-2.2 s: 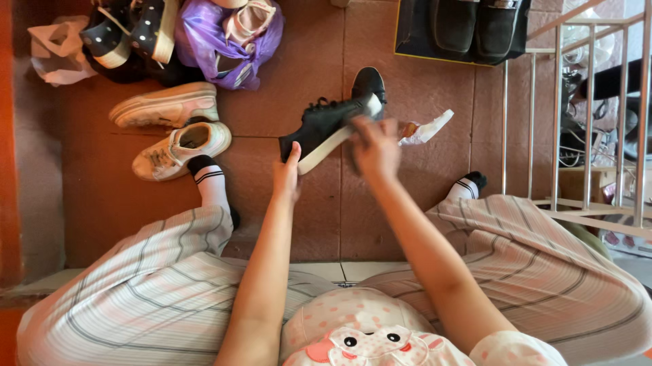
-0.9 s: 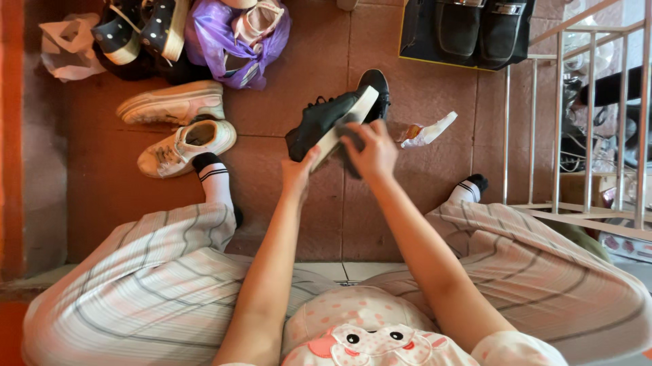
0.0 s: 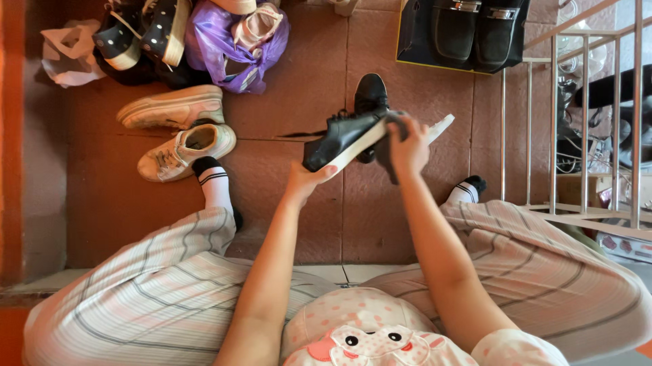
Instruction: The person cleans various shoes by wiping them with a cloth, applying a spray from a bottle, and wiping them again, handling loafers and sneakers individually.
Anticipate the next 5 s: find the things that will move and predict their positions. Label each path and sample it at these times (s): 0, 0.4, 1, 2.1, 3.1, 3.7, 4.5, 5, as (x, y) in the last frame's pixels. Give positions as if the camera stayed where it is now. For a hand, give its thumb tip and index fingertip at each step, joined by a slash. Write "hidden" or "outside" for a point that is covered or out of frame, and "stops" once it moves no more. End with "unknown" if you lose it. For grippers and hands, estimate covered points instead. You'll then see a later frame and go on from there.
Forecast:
black sneaker with white sole: (342, 139) (333, 132) (346, 135) (333, 143) (328, 161) (338, 172) (358, 176) (342, 142)
dark gray cloth: (389, 147) (365, 153) (395, 136) (357, 148) (354, 143) (365, 144) (397, 163) (371, 151)
left hand: (332, 167)/(326, 159) (322, 166)/(315, 155) (321, 180)/(318, 163) (340, 170)/(320, 118) (341, 176)/(317, 129) (348, 186)/(341, 143) (352, 195)/(364, 155) (323, 156)/(339, 133)
right hand: (391, 128)/(399, 120) (365, 133)/(375, 123) (401, 117)/(406, 105) (352, 142)/(369, 115) (356, 142)/(362, 126) (368, 125)/(375, 113) (383, 135)/(375, 137) (369, 132)/(379, 121)

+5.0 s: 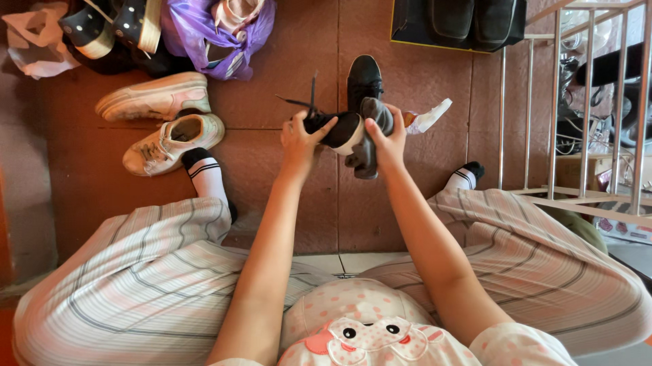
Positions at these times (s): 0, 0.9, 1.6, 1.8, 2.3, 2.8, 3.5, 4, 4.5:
black sneaker with white sole: (338, 130) (322, 126) (324, 125) (326, 127) (307, 130) (298, 134) (310, 147) (308, 131) (299, 129)
dark gray cloth: (369, 139) (336, 129) (337, 135) (341, 145) (324, 147) (338, 149) (324, 138) (326, 103) (304, 133)
left hand: (319, 145)/(335, 121) (335, 146)/(326, 121) (335, 142)/(327, 118) (339, 143)/(327, 121) (314, 146)/(300, 130) (301, 156)/(279, 124) (290, 159)/(293, 158) (283, 156)/(289, 149) (303, 169)/(275, 139)
right hand: (366, 120)/(377, 107) (334, 128)/(337, 118) (345, 117)/(349, 113) (350, 117)/(354, 115) (334, 121)/(338, 120) (355, 120)/(358, 122) (336, 133)/(342, 127) (336, 115)/(340, 105) (316, 140)/(319, 127)

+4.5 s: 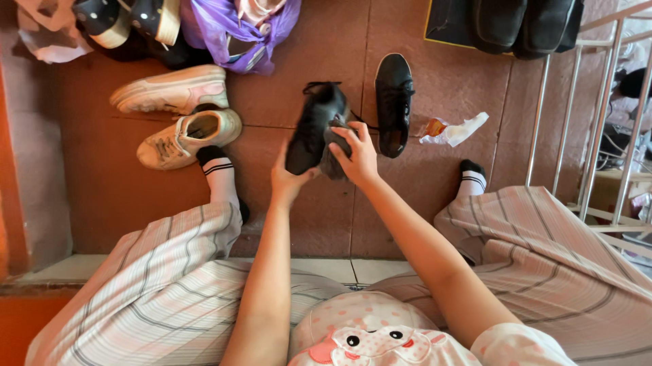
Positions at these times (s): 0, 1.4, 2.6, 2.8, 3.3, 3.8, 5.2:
black sneaker with white sole: (314, 127) (324, 156) (339, 163) (337, 161) (343, 136) (337, 146) (336, 146)
dark gray cloth: (335, 150) (334, 116) (375, 174) stops
left hand: (317, 170)/(289, 137) (321, 155)/(313, 129) (330, 152)/(324, 141) (332, 151)/(326, 141) (340, 133)/(338, 128) (335, 131)/(331, 127) (335, 128)/(330, 126)
right hand: (333, 142)/(336, 128) (338, 139)/(324, 124) (336, 157)/(337, 149) (340, 153)/(342, 144) (352, 117)/(358, 119) (346, 124)/(350, 122) (337, 133)/(338, 124)

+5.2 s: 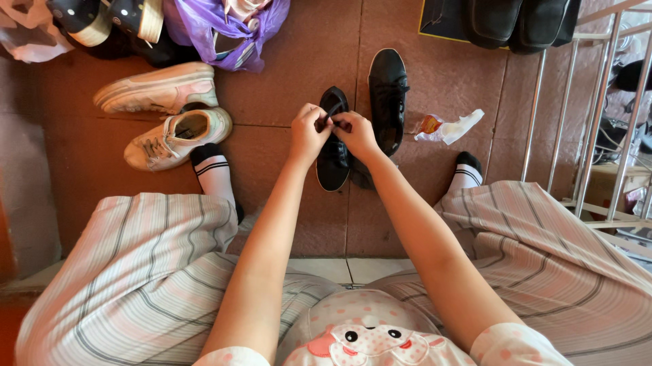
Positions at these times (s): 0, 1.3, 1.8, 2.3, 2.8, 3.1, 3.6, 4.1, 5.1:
left hand: (331, 124)/(326, 121) (314, 127)/(313, 125) (317, 114)/(318, 128) (326, 121)/(316, 115) (330, 126)/(321, 114) (331, 131)/(328, 124) (328, 128)/(324, 126) (311, 122)/(304, 124) (332, 127)/(324, 106)
right hand: (333, 129)/(334, 120) (344, 129)/(350, 126) (348, 108)/(343, 120) (341, 123)/(337, 114) (333, 131)/(336, 122) (339, 129)/(340, 127) (337, 131)/(341, 125) (353, 127)/(359, 125) (336, 124)/(337, 109)

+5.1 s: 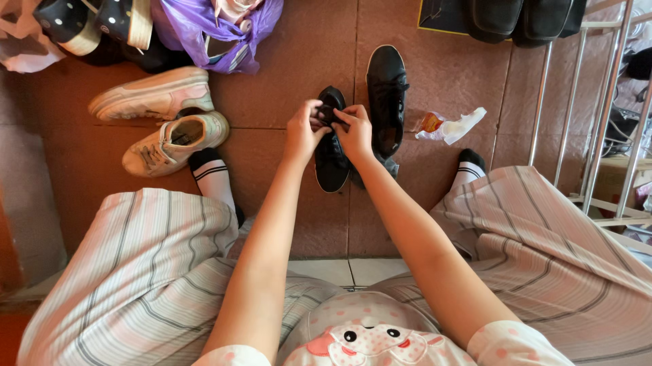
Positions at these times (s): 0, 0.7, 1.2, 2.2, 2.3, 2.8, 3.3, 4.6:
black sneaker with white sole: (330, 141) (331, 141) (295, 108) (306, 81) stops
small spray bottle: (448, 126) (448, 126) (448, 126) (448, 126) (448, 126) (427, 134) (428, 134) (418, 148)
left hand: (330, 128)/(321, 107) (331, 137)/(324, 123) (285, 112)/(275, 111) (382, 145)/(378, 131) (382, 151)/(378, 135) (372, 146)/(367, 132) (372, 127)/(366, 127) (375, 147)/(366, 133)
right hand: (335, 125)/(335, 109) (347, 129)/(342, 113) (347, 130)/(348, 119) (398, 148)/(413, 137) (407, 141)/(441, 133) (416, 121)/(423, 114) (409, 129)/(423, 119) (402, 115)/(398, 125)

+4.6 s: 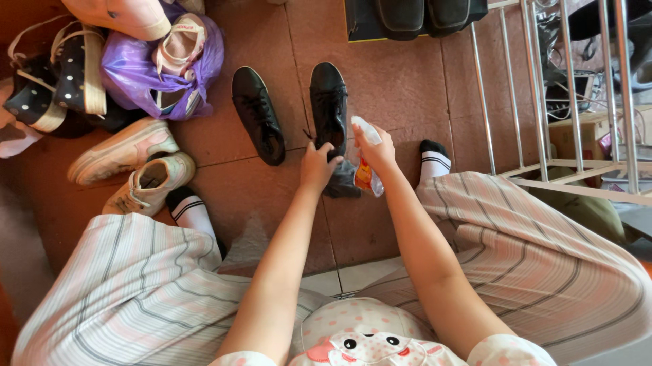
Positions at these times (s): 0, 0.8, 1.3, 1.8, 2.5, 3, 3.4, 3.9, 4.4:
black sneaker with white sole: (328, 110) (319, 116) (330, 125) (335, 118) (324, 108) (316, 119) (308, 136) (299, 129) (292, 131)
dark gray cloth: (342, 181) (342, 181) (342, 181) (342, 181) (342, 181) (342, 181) (324, 172) (337, 152) (303, 176)
small spray bottle: (367, 158) (366, 174) (369, 172) (383, 156) (365, 175) (389, 127) (392, 133) stops
left hand: (343, 160)/(332, 148) (313, 143)/(298, 135) (325, 160)/(297, 128) (324, 147)/(298, 131) (308, 134)/(320, 135) (285, 144)/(304, 145) (274, 153)/(292, 156) (288, 152)/(284, 146) (288, 158)/(282, 145)
right hand: (355, 126)/(357, 135) (355, 132)/(354, 140) (355, 132)/(355, 147) (380, 117)/(376, 130) (342, 147)/(345, 158) (376, 135)/(393, 123) (320, 192)/(330, 166) (344, 152)/(349, 128) (308, 170)/(301, 141)

